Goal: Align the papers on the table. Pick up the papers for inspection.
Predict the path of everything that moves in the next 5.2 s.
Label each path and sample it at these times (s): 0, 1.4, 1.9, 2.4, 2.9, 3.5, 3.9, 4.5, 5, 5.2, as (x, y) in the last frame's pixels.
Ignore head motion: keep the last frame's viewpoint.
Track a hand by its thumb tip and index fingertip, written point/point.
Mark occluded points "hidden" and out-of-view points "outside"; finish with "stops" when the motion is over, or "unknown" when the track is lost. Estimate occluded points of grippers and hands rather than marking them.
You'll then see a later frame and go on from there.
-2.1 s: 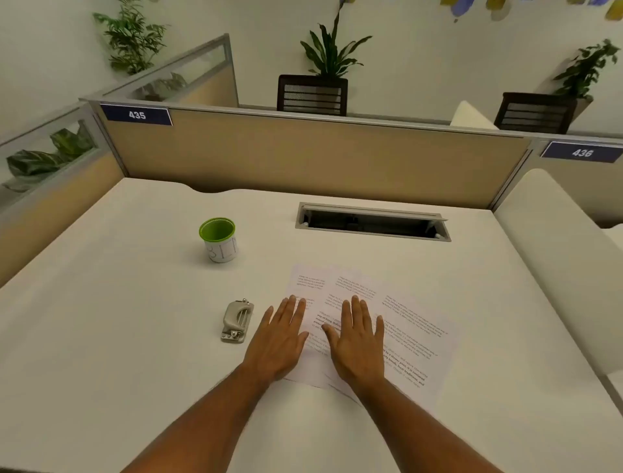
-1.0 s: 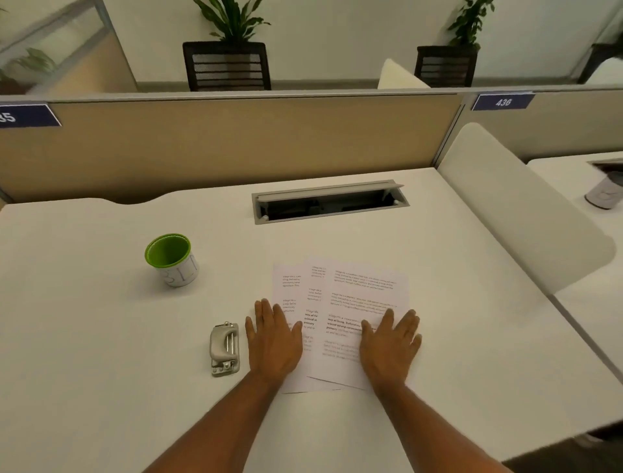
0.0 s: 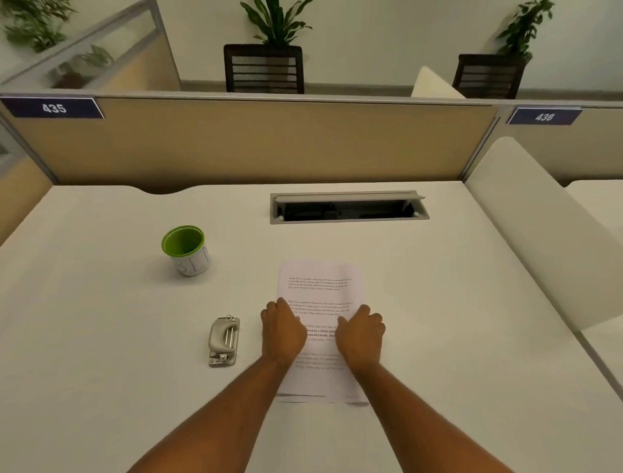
stack of printed papers: (321, 329) (341, 254) (335, 262) (329, 252) (336, 257) (342, 263) (335, 252) (318, 241) (342, 272) (341, 277)
left hand: (293, 316)/(288, 308) (296, 250)/(294, 244) (296, 271)/(295, 259) (304, 264)/(279, 232) (304, 258)/(304, 244) (307, 268)/(308, 252) (301, 268)/(306, 258) (311, 268)/(306, 254) (284, 267)/(278, 245) (285, 264)/(283, 254)
right hand: (343, 316)/(359, 315) (377, 266)/(375, 255) (375, 276)/(372, 267) (371, 266)/(364, 253) (377, 267)/(374, 254) (376, 281)/(378, 266) (375, 290)/(372, 280) (378, 273)/(384, 258) (403, 268)/(401, 256) (404, 264)/(403, 252)

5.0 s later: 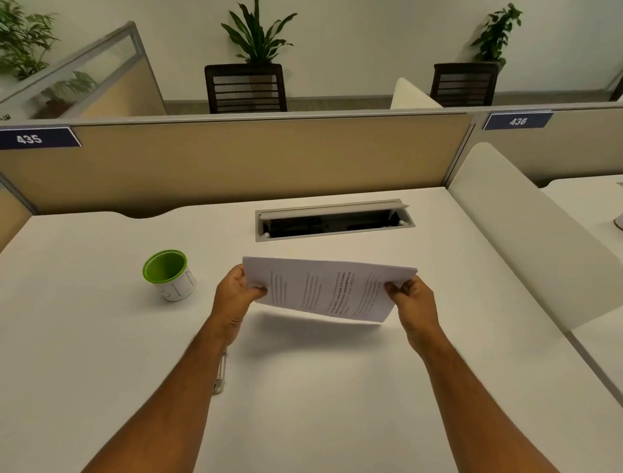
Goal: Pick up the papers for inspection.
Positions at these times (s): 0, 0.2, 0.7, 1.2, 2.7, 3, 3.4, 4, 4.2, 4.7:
stack of printed papers: (327, 289) (326, 294) (327, 291) (326, 294) (334, 283) (332, 278) (315, 236) (324, 259) (322, 279) (326, 292)
left hand: (268, 287)/(261, 266) (269, 284)/(266, 274) (270, 291)/(266, 279) (270, 297)/(267, 285) (296, 286)/(297, 271) (295, 288)/(297, 271) (288, 272)/(284, 258) (256, 281)/(251, 266) (251, 290)/(247, 277) (269, 296)/(265, 279)
right hand: (388, 281)/(385, 269) (388, 277)/(386, 265) (387, 295)/(387, 278) (387, 304)/(384, 288) (375, 275)/(367, 264) (372, 279)/(367, 266) (367, 302)/(370, 291) (392, 283)/(389, 270) (394, 285)/(389, 274) (400, 291)/(391, 289)

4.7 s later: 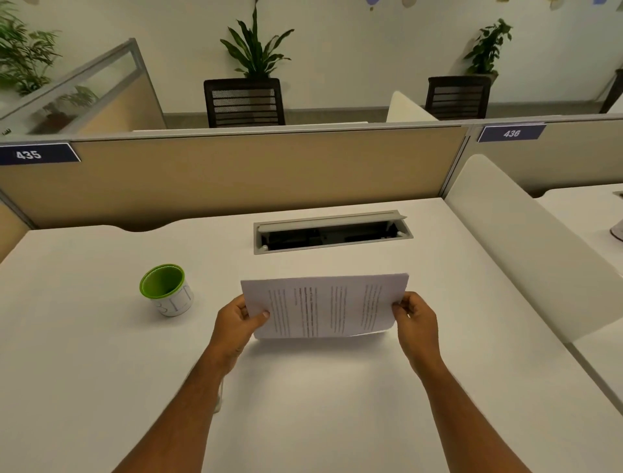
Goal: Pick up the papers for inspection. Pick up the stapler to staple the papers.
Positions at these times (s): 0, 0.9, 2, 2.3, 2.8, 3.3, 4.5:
stack of printed papers: (324, 306) (328, 312) (302, 293) (309, 312) (317, 350) (321, 347) (323, 353)
grey metal hole punch (stapler): (219, 397) (219, 397) (219, 397) (219, 397) (219, 397) (202, 388) (248, 351)
left hand: (267, 311)/(263, 294) (269, 313)/(267, 297) (280, 325)/(276, 312) (280, 350)/(277, 342) (282, 390)/(278, 379) (205, 352)/(198, 356) (251, 337)/(254, 341)
right hand: (399, 304)/(390, 303) (400, 310)/(391, 306) (345, 319)/(334, 336) (348, 332)/(343, 328) (357, 353)/(358, 355) (363, 350)/(362, 349) (363, 341)/(361, 340)

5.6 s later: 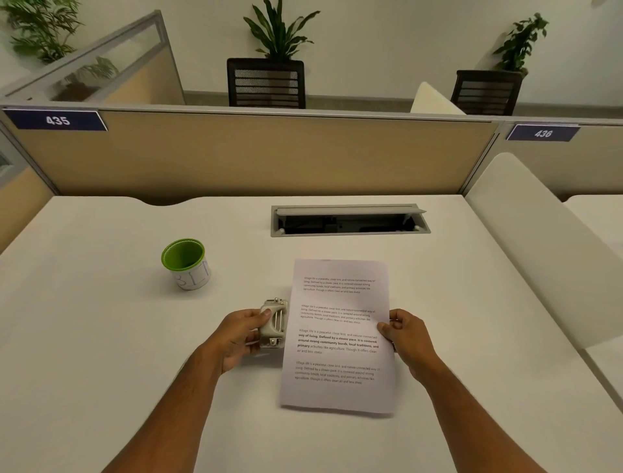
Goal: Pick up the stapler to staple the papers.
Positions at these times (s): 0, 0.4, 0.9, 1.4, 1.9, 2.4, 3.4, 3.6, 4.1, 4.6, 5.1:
stack of printed papers: (340, 333) (336, 333) (335, 331) (340, 329) (344, 327) (348, 325) (368, 327) stops
grey metal hole punch (stapler): (273, 324) (276, 327) (281, 327) (286, 326) (290, 323) (293, 321) (277, 310) (268, 313) (236, 337) (234, 348) (231, 347)
left hand: (272, 313)/(275, 317) (277, 316)/(280, 320) (283, 316)/(285, 320) (287, 316)/(288, 317) (291, 316)/(290, 315) (294, 312)/(297, 313) (264, 302)/(277, 311) (255, 306)/(268, 312) (229, 322)/(226, 332) (227, 333)/(219, 339) (260, 311)/(265, 308)
right hand: (381, 326)/(378, 323) (377, 324)/(374, 320) (376, 322)/(373, 319) (381, 320)/(378, 316) (386, 316)/(384, 313) (389, 316)/(385, 311) (409, 323)/(405, 318) stops

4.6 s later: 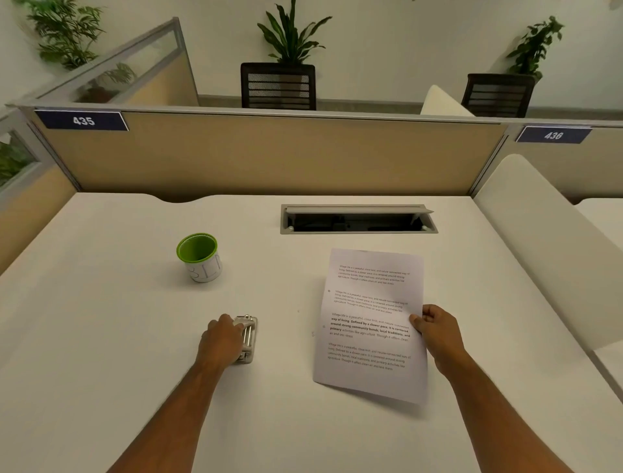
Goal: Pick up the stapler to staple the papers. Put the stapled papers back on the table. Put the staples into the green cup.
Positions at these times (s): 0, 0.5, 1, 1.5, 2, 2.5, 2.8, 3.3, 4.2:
stack of printed papers: (373, 322) (373, 322) (382, 317) (410, 304) (430, 291) (428, 291) (428, 291) (431, 288) (431, 285)
left hand: (238, 323)/(230, 328) (269, 302)/(274, 300) (339, 304)/(340, 306) (373, 289)/(371, 292) (393, 274)/(387, 267) (395, 276)/(393, 271) (394, 277)/(390, 271) (388, 274)/(388, 270) (278, 309)/(285, 308)
right hand: (413, 319)/(410, 313) (414, 318)/(412, 315) (423, 306)/(419, 303) (457, 304)/(452, 298) (477, 292)/(470, 289) (476, 286)/(468, 285) (477, 286)/(468, 283) (473, 281)/(471, 278) (349, 335)/(343, 329)

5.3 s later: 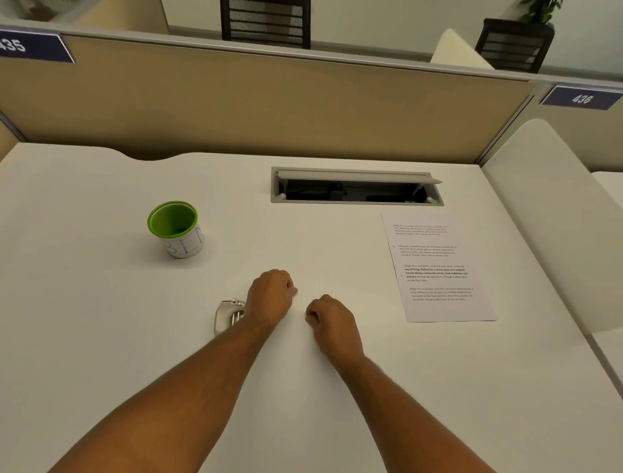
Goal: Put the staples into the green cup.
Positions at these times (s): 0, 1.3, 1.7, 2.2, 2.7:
left hand: (293, 287)/(289, 290) (254, 271)/(255, 273) (202, 234)/(212, 232) (151, 209)/(155, 208) (165, 213)/(166, 202)
right hand: (315, 313)/(312, 317) (337, 308)/(325, 302) (271, 263)/(258, 261) (186, 210)/(187, 214) (185, 210)/(187, 215)

